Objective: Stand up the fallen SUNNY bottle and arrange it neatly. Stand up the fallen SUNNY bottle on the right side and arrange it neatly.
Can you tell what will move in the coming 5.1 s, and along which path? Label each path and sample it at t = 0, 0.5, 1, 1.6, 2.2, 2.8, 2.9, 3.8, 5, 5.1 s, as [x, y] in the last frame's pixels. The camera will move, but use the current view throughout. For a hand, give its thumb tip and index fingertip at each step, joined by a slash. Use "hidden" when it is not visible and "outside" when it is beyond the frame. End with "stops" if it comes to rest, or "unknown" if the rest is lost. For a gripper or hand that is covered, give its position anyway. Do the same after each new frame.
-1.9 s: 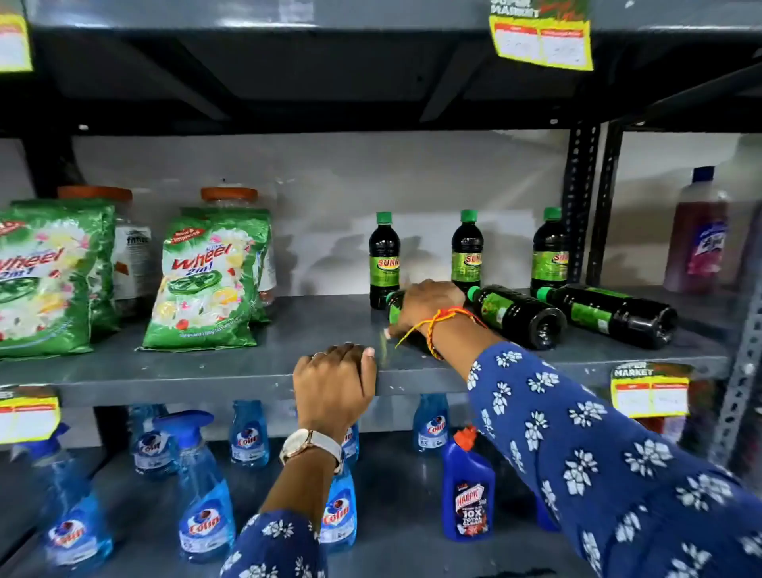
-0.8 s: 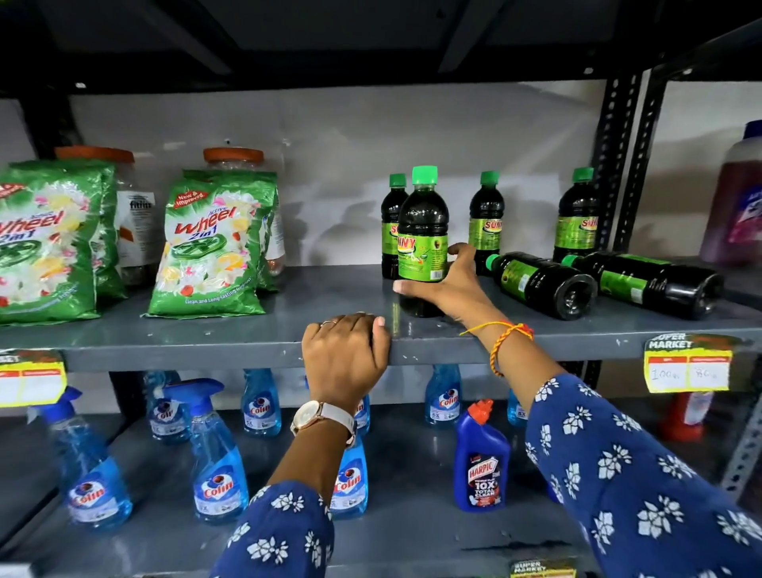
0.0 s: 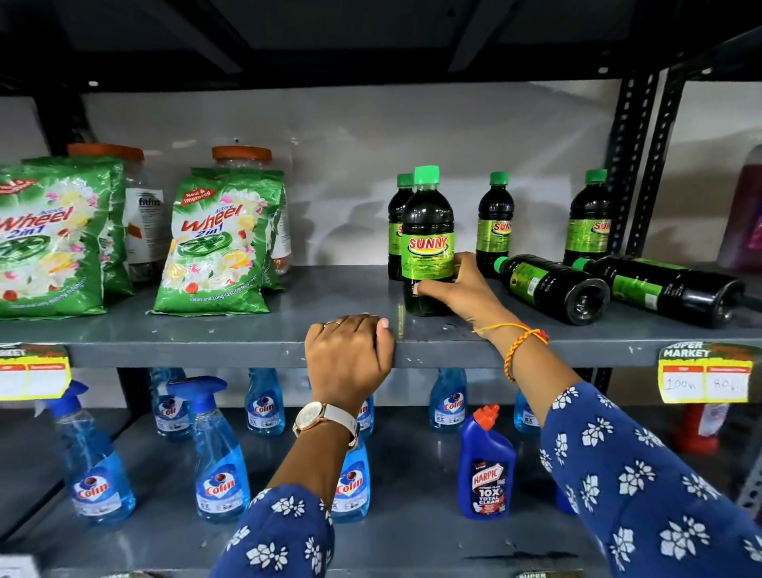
dark SUNNY bottle with green cap: [552, 288] [552, 288] [552, 288] [552, 288] [539, 275] [560, 242] [558, 241] [549, 242] [579, 250] [580, 250]
left hand: [377, 320]/[375, 335] [377, 321]/[374, 340] [376, 321]/[373, 343] [371, 311]/[362, 299] [538, 322]/[525, 337] [537, 324]/[522, 333] [535, 323]/[521, 331] [534, 322]/[521, 328] [535, 325]/[522, 336] [534, 326]/[522, 337]
right hand: [412, 286]/[442, 263] [417, 294]/[434, 271] [421, 302]/[437, 275] [431, 280]/[467, 265] [532, 275]/[541, 258] [531, 270]/[568, 255] [524, 281]/[564, 259] [537, 280]/[550, 260] [568, 293]/[579, 281] [568, 295]/[576, 281]

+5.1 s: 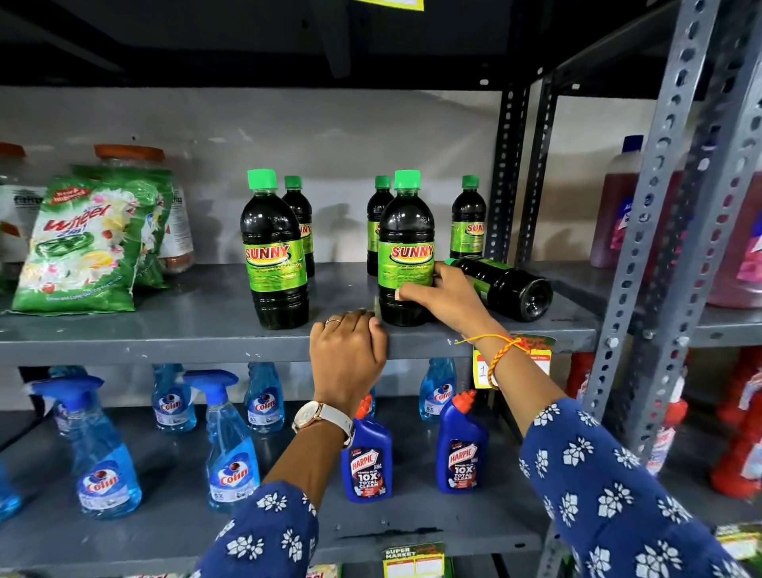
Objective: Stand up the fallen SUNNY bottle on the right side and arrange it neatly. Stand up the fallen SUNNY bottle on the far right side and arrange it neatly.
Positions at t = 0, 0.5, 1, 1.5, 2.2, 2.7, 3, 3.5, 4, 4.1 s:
dark SUNNY bottle with green cap: [501, 286] [501, 286] [487, 283] [507, 246] [503, 245] [497, 245] [497, 245] [510, 248] [519, 250] [519, 251]
left hand: [368, 321]/[367, 332] [363, 312]/[361, 301] [495, 313]/[483, 321] [490, 305]/[478, 308] [488, 305]/[476, 310] [488, 303]/[473, 308] stops
right hand: [392, 293]/[400, 280] [410, 259]/[428, 251] [482, 275]/[494, 273] [499, 248]/[501, 242] [482, 272]/[519, 240] [490, 271]/[498, 249] [486, 276]/[509, 252] [492, 281]/[497, 260] [504, 292]/[514, 267] [505, 293]/[513, 267]

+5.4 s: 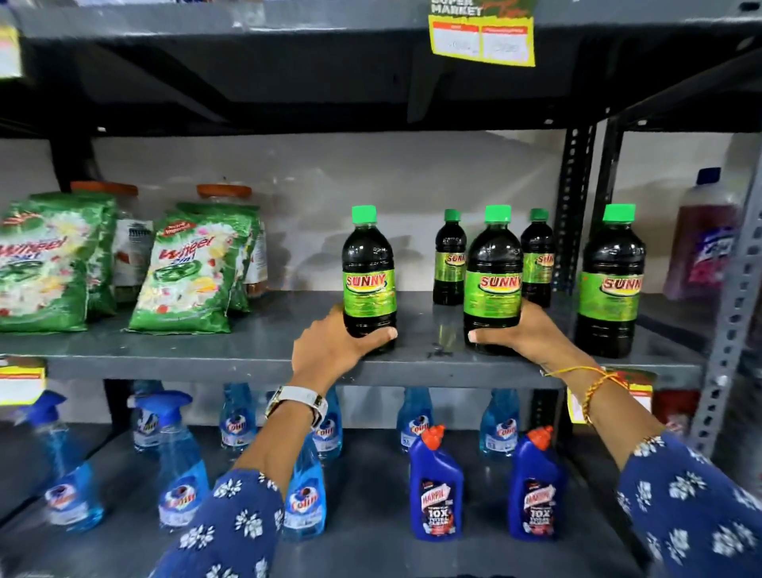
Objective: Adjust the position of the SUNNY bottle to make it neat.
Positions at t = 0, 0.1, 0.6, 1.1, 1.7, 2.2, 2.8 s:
left hand: [397, 326]/[360, 315] [396, 327]/[357, 317] [395, 330]/[350, 320] [383, 310]/[329, 288] [523, 301]/[472, 276] [531, 326]/[507, 307] [534, 323]/[488, 303]
right hand: [469, 342]/[473, 312] [468, 341]/[473, 314] [467, 342]/[472, 317] [465, 342]/[471, 316] [600, 321]/[611, 284] [593, 348]/[597, 319] [594, 348]/[595, 315]

